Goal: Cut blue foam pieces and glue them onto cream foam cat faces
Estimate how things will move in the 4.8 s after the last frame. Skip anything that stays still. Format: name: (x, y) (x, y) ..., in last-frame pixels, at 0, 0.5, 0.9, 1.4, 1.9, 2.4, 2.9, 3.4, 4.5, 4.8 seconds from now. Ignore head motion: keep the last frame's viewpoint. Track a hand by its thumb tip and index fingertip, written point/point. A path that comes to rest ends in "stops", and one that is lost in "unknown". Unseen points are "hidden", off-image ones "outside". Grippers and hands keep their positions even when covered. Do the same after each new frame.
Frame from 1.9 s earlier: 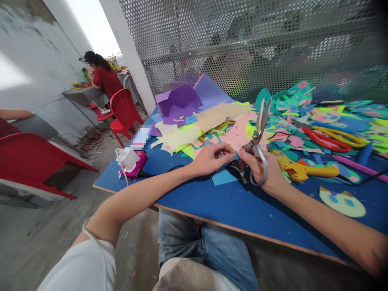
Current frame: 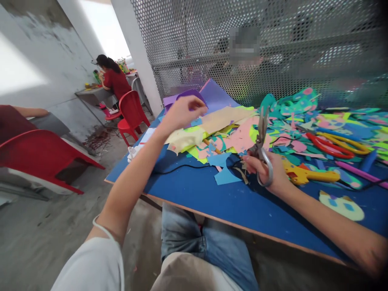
large metal scissors: (261, 145) (262, 146) (264, 145) (263, 145) (266, 143) (265, 145) (259, 148) hidden (240, 157) (240, 158)
small blue foam piece: (244, 154) (246, 154) (245, 154) (247, 153) (248, 152) (248, 152) (244, 154) (223, 136) (221, 139) (222, 140)
left hand: (206, 111)/(204, 111) (155, 127)/(147, 125) unknown

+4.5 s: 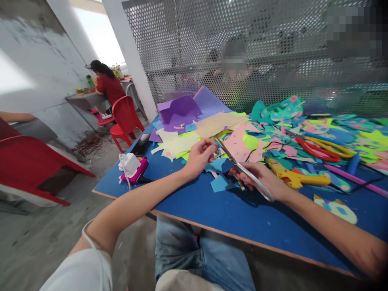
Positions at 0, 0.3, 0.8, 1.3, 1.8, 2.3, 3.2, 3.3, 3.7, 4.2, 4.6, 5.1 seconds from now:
large metal scissors: (236, 163) (236, 164) (236, 163) (236, 164) (237, 166) (237, 166) (237, 166) (237, 166) (238, 167) (237, 166) (247, 152) (246, 155)
small blue foam piece: (216, 145) (217, 146) (219, 147) (219, 148) (221, 150) (221, 151) (222, 152) (223, 153) (224, 154) stops
left hand: (219, 144)/(214, 148) (219, 146)/(216, 149) (222, 146)/(218, 151) (222, 149)/(218, 154) (223, 151)/(219, 155) (223, 151)/(220, 156) (226, 154)/(220, 158) (227, 156)/(221, 159) (229, 156)/(222, 161) (229, 157)/(222, 162) (229, 155)/(224, 155) (230, 154)/(224, 154)
right hand: (233, 178)/(234, 179) (234, 179)/(235, 177) (234, 178)/(233, 177) (237, 178)/(230, 176) (244, 182)/(233, 178) (244, 183)/(233, 181) (242, 184)/(235, 183) (244, 184)/(234, 181) (247, 183)/(237, 182) (244, 182)/(237, 182) (233, 167)/(238, 166) (234, 168)/(237, 164)

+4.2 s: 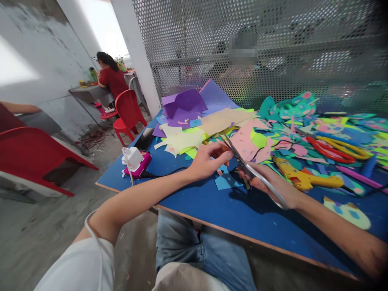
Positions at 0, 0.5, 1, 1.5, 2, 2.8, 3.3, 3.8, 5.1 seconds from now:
large metal scissors: (245, 164) (255, 149) (254, 153) (248, 164) (246, 164) stops
small blue foam piece: (232, 152) (232, 150) (234, 151) (227, 142) (229, 146) (229, 147) (229, 147) (228, 145) (231, 151)
left hand: (238, 154)/(229, 159) (237, 152)/(230, 152) (238, 152)/(230, 151) (231, 143)/(227, 148) (235, 149)/(230, 153) (234, 149)/(226, 154) (233, 148)/(224, 154) (232, 147)/(223, 153) (238, 154)/(228, 158)
right hand: (253, 181)/(243, 180) (239, 164)/(245, 164) (241, 166)/(243, 162) (238, 177)/(239, 172) (238, 176)/(240, 176) (239, 177)/(240, 177) (240, 176)/(243, 180) (240, 179)/(240, 178) (243, 177)/(242, 179)

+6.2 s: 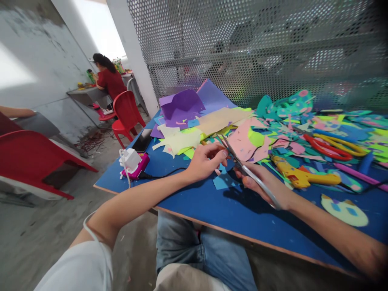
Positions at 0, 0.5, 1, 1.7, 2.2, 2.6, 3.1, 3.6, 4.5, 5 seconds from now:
large metal scissors: (242, 165) (242, 166) (252, 151) (252, 155) (255, 150) (255, 149) (243, 165) stops
small blue foam piece: (227, 151) (229, 152) (229, 146) (238, 168) (239, 163) (239, 161) (224, 142) (227, 146) (228, 148) (229, 149)
left hand: (232, 151)/(226, 159) (234, 153)/(228, 160) (233, 150)/(230, 154) (243, 174)/(235, 175) (239, 163)/(234, 165) (241, 162)/(236, 164) (228, 144)/(224, 148) (233, 150)/(225, 152) (235, 151)/(226, 152) (237, 153)/(227, 154)
right hand: (240, 179)/(243, 181) (240, 181)/(241, 181) (235, 164)/(242, 166) (235, 168)/(241, 170) (237, 166)/(243, 168) (237, 163)/(244, 167) (233, 173)/(238, 173) (236, 174)/(239, 174) stops

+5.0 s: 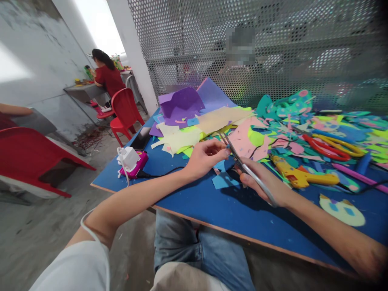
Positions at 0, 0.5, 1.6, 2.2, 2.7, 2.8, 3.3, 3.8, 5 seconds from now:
large metal scissors: (242, 164) (243, 164) (243, 165) (267, 145) (255, 150) (253, 151) (251, 153) (290, 134) (247, 160)
small blue foam piece: (229, 149) (229, 150) (230, 152) (233, 150) (238, 159) (237, 160) (237, 166) (222, 146) (237, 169)
left hand: (237, 152)/(226, 153) (238, 152)/(226, 154) (237, 157)/(223, 156) (234, 151)/(235, 155) (236, 161)/(234, 162) (235, 158)/(234, 161) (235, 167)/(233, 166) (224, 141)/(220, 145) (237, 173)/(234, 174)
right hand: (237, 175)/(241, 176) (236, 176)/(240, 175) (239, 178)/(243, 178) (245, 155)/(246, 158) (236, 164)/(242, 165) (236, 165)/(241, 166) (236, 165)/(243, 167) (272, 135)/(266, 147) (237, 174)/(244, 177)

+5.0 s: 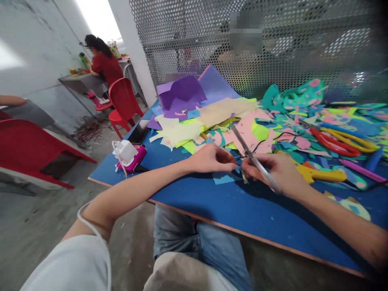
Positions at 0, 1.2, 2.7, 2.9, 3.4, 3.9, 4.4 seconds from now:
large metal scissors: (250, 155) (264, 144) (252, 158) (253, 156) (271, 144) (266, 145) (262, 147)
left hand: (238, 169)/(235, 169) (236, 162)/(241, 162) (217, 129)/(221, 128) (217, 128)/(218, 126) (225, 163)/(225, 162) (229, 160)/(226, 158) (234, 154)/(232, 154)
right hand: (238, 169)/(245, 173) (245, 158)/(250, 170) (249, 174)/(249, 180) (249, 171)/(252, 178) (258, 153)/(257, 167) (247, 158)/(257, 169) (245, 159)/(252, 167)

